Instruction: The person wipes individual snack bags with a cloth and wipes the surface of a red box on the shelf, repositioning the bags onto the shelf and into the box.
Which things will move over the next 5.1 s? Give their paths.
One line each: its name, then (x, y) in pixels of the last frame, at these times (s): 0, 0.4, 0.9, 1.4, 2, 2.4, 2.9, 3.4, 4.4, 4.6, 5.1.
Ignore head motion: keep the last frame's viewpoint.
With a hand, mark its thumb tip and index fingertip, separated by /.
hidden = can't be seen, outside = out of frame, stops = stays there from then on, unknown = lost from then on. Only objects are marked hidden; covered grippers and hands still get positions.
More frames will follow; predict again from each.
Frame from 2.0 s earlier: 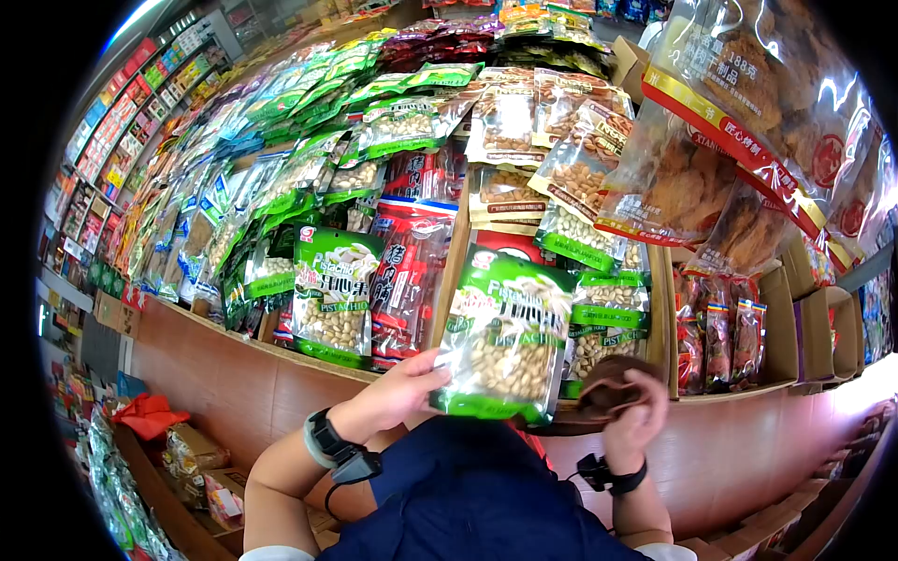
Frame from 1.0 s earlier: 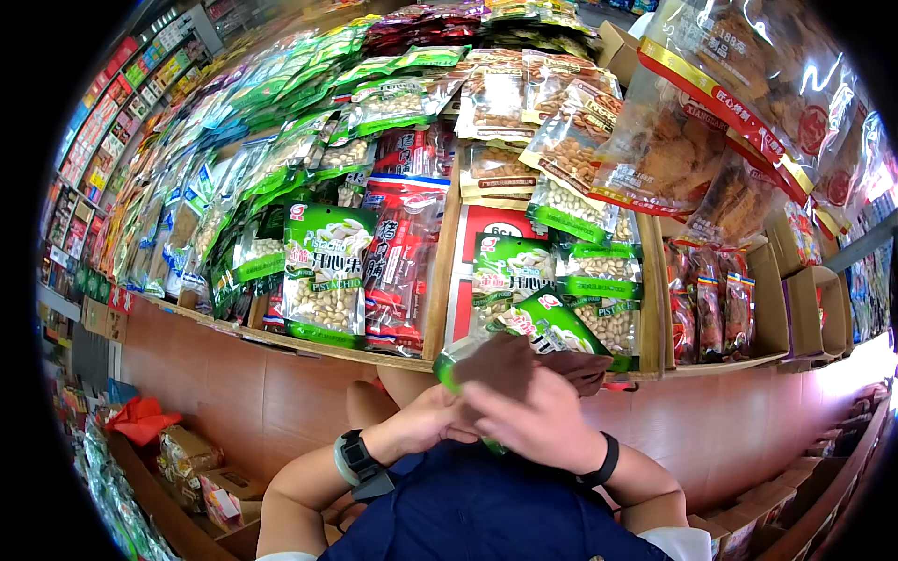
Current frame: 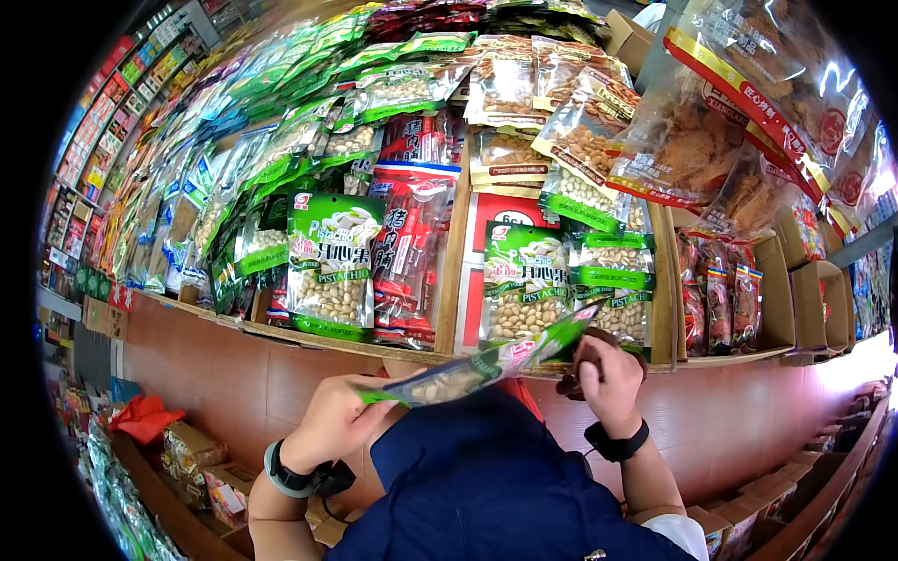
brown cloth: (600, 359) (668, 349) (516, 345) (589, 342) (563, 355) (586, 349) (589, 346) (594, 343) (602, 362) (607, 359) (504, 354)
green pistachio bag: (484, 365) (509, 349) (534, 313) (494, 366) (245, 209) (204, 179) (239, 172) stops
green pistachio bag: (586, 195) (586, 195) (586, 195) (586, 195) (586, 195) (586, 195) (586, 195) (586, 195) (493, 326) (492, 382) (476, 359)
left hand: (387, 403)/(411, 384) (447, 391)/(465, 386) (450, 413)/(454, 413) (448, 404)/(472, 394) (185, 267)/(190, 267) (207, 225)/(206, 209) (308, 197)/(301, 175) (546, 185)/(529, 171) (436, 356)/(442, 326) (424, 368)/(446, 362) (437, 401)/(456, 370)
right hand: (581, 359)/(587, 337) (724, 350)/(707, 321) (455, 398)/(442, 359) (565, 353)/(573, 330) (563, 359)/(567, 335) (558, 360)/(562, 335) (556, 364)/(564, 339) (555, 370)/(565, 344) (640, 378)/(627, 340) (626, 368)/(606, 323) (483, 376)/(501, 336)

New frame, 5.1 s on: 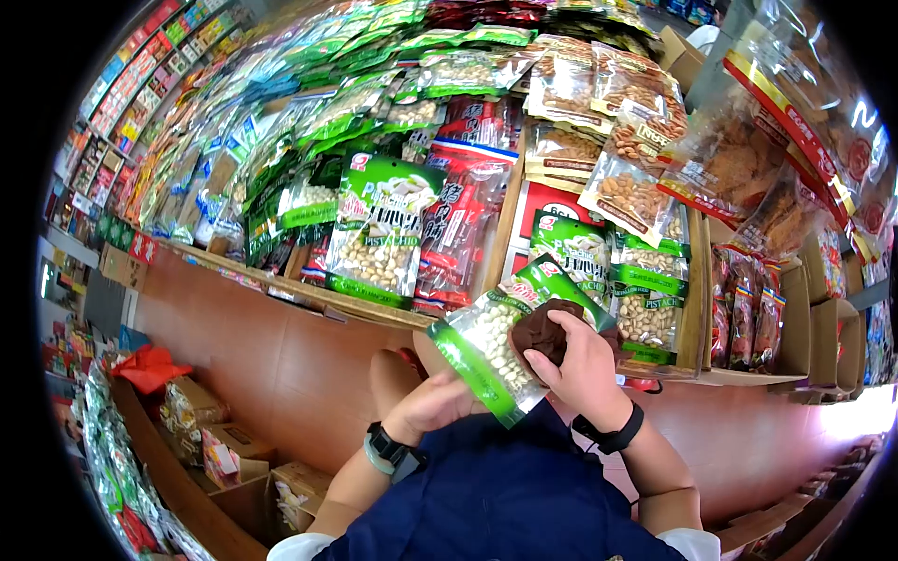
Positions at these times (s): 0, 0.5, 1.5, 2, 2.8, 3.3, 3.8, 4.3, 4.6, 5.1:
brown cloth: (550, 331) (478, 353) (570, 309) (461, 329) (579, 325) (467, 352) (552, 311) (551, 329) (604, 338) (462, 342)
green pistachio bag: (516, 337) (507, 320) (508, 350) (510, 341) (501, 348) (472, 313) (469, 342) (457, 338) (457, 330) (494, 305)
left hand: (475, 371)/(493, 346) (477, 389)/(488, 346) (467, 381)/(489, 365) (460, 377)/(479, 377) (451, 372)/(475, 370) (412, 342)/(460, 336) (413, 348)/(438, 348) (439, 365)/(473, 351) (397, 356)/(404, 322) (472, 373)/(487, 356)
right hand: (526, 350)/(550, 312) (458, 412)/(430, 366) (590, 290)/(594, 279) (458, 361)/(452, 323) (622, 298)/(616, 286) (453, 403)/(443, 385) (542, 319)/(553, 315) (545, 321)/(558, 324) (670, 305)/(648, 301) (445, 384)/(428, 353)

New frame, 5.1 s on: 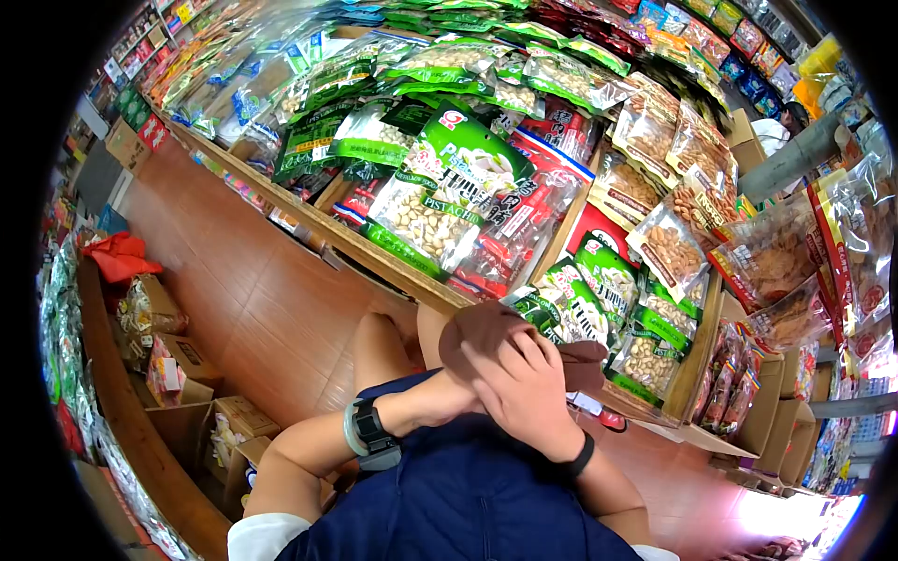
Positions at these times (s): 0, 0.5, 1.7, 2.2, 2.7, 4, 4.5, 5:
brown cloth: (512, 341) (571, 330) (679, 399) (680, 395) (686, 393) (643, 375) (610, 358) (657, 365)
green pistachio bag: (540, 311) (501, 350) (389, 65) stops
green pistachio bag: (668, 309) (668, 309) (668, 309) (668, 309) (673, 314) (591, 356) (609, 386) (593, 384)
left hand: (504, 372)/(518, 359) (466, 372)/(484, 364) (381, 90)/(393, 41) (635, 322)/(618, 332) (648, 300)/(642, 305) (545, 361)/(551, 352) (549, 394)/(553, 391) (543, 391)/(556, 366)
right hand: (480, 378)/(475, 343) (569, 339)/(577, 322) (711, 400)/(708, 384) (709, 396)/(706, 382) (712, 397)/(708, 383) (626, 382)/(638, 361) (580, 382)/(601, 347) (640, 387)/(655, 371)

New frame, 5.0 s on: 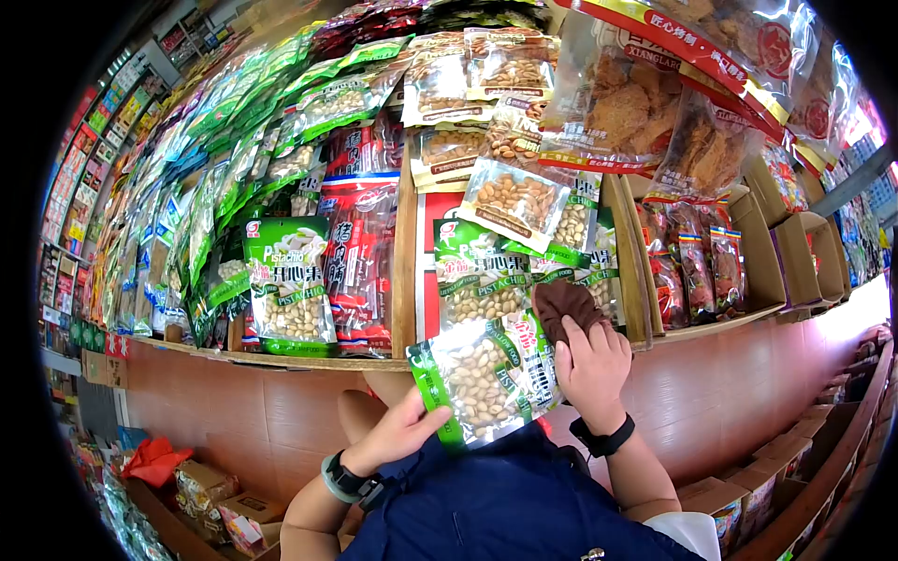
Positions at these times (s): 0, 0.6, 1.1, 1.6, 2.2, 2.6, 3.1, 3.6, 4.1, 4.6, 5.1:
brown cloth: (567, 309) (582, 321) (445, 359) (516, 326) (595, 432) (693, 341) (647, 351) (642, 340) (664, 334) (511, 343) (575, 317)
green pistachio bag: (487, 376) (490, 382) (512, 315) (430, 362) (582, 342) (718, 275) (695, 260) stops
brown and cream almond bag: (518, 180) (518, 180) (518, 180) (518, 180) (518, 180) (518, 180) (521, 180) (525, 187) (560, 327) (556, 333) (542, 349)
left hand: (447, 405)/(452, 374) (430, 396)/(457, 377) (466, 387)/(484, 375) (396, 395)/(415, 381) (512, 367)/(530, 357) (485, 257)/(481, 256) (506, 219)/(503, 226) (484, 204)/(496, 204) (495, 364)/(511, 355) (494, 395)/(512, 384) (495, 396)/(512, 379)
right hand: (561, 342)/(569, 315) (589, 335)/(599, 320) (458, 419)/(444, 383) (512, 341)/(523, 322) (631, 354)/(599, 333) (749, 302)/(715, 284) (688, 317)/(666, 307) (673, 320)/(654, 305) (669, 376)/(682, 334) (512, 377)/(516, 331) (579, 345)/(582, 315)

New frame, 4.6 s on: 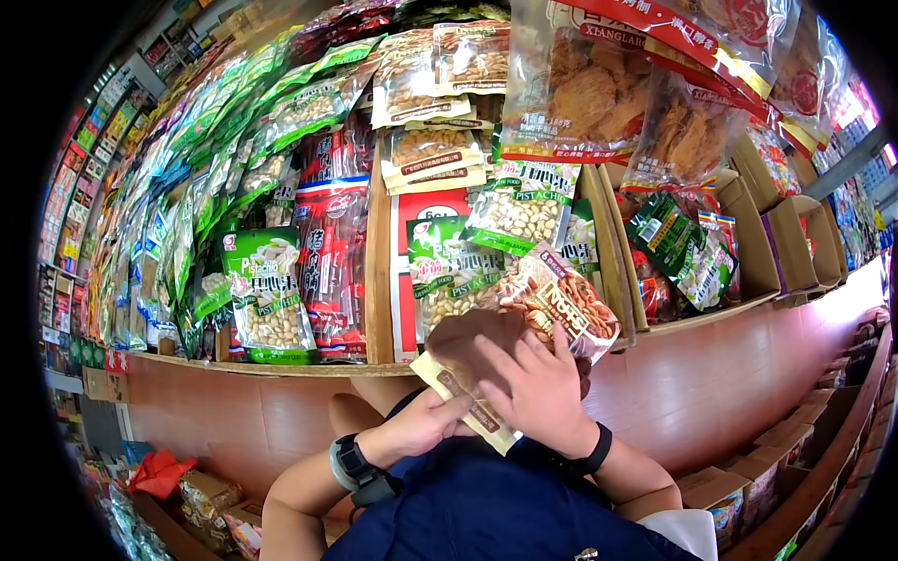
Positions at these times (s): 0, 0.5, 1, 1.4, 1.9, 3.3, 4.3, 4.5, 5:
brown cloth: (480, 346) (549, 316) (629, 304) (492, 348) (534, 299) (481, 361) (483, 394) (517, 366) (593, 345)
brown and cream almond bag: (522, 337) (509, 353) (486, 374) (500, 376) (491, 385) (479, 356) (479, 344) (465, 355) (454, 350)
left hand: (469, 398)/(489, 386) (469, 399)/(488, 382) (434, 416)/(453, 404) (449, 407)/(465, 391) (450, 402)/(466, 384) (400, 359)/(461, 360) (416, 365)/(457, 364) (413, 368)/(450, 361) (378, 359)/(416, 349)
right hand: (483, 381)/(484, 334) (555, 345)/(556, 314) (625, 323)/(633, 276) (471, 384)/(453, 347) (542, 336)/(530, 304) (441, 406)/(414, 374) (472, 441)/(451, 436) (512, 392)/(489, 379) (597, 352)/(599, 326)

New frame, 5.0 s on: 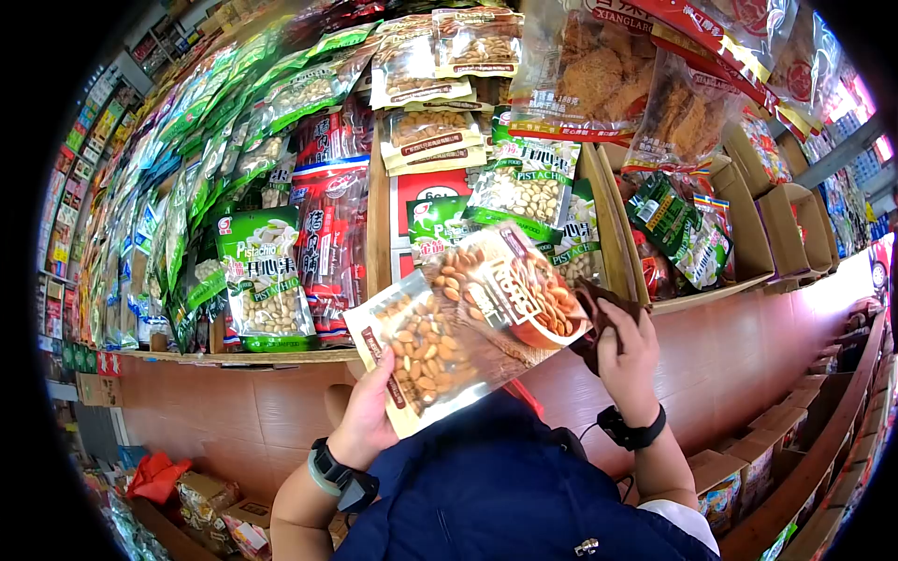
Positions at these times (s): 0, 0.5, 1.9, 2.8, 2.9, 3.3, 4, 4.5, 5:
brown cloth: (603, 320) (613, 378) (681, 311) (587, 283) (603, 291) (602, 289) (679, 296) (522, 288) (539, 306)
brown and cream almond bag: (467, 325) (628, 269) (679, 225) stops
green pistachio bag: (523, 180) (523, 180) (538, 296) (518, 339) (517, 335) (527, 334) (515, 312) (485, 345) (437, 342)
left hand: (387, 339)/(424, 328) (527, 275)/(519, 262) (484, 330)/(497, 315) (473, 371)/(488, 348) (471, 369)/(484, 347) (481, 391)/(527, 345) (482, 337)/(502, 319) (449, 370)/(466, 353) (362, 367)/(377, 340)
right hand: (607, 326)/(608, 300) (693, 292)/(676, 277) (711, 320)/(705, 285) (600, 309)/(600, 291) (604, 311)/(604, 295) (602, 309)/(603, 298) (678, 331)/(677, 290) (530, 317)/(526, 295) (531, 322)/(545, 319)

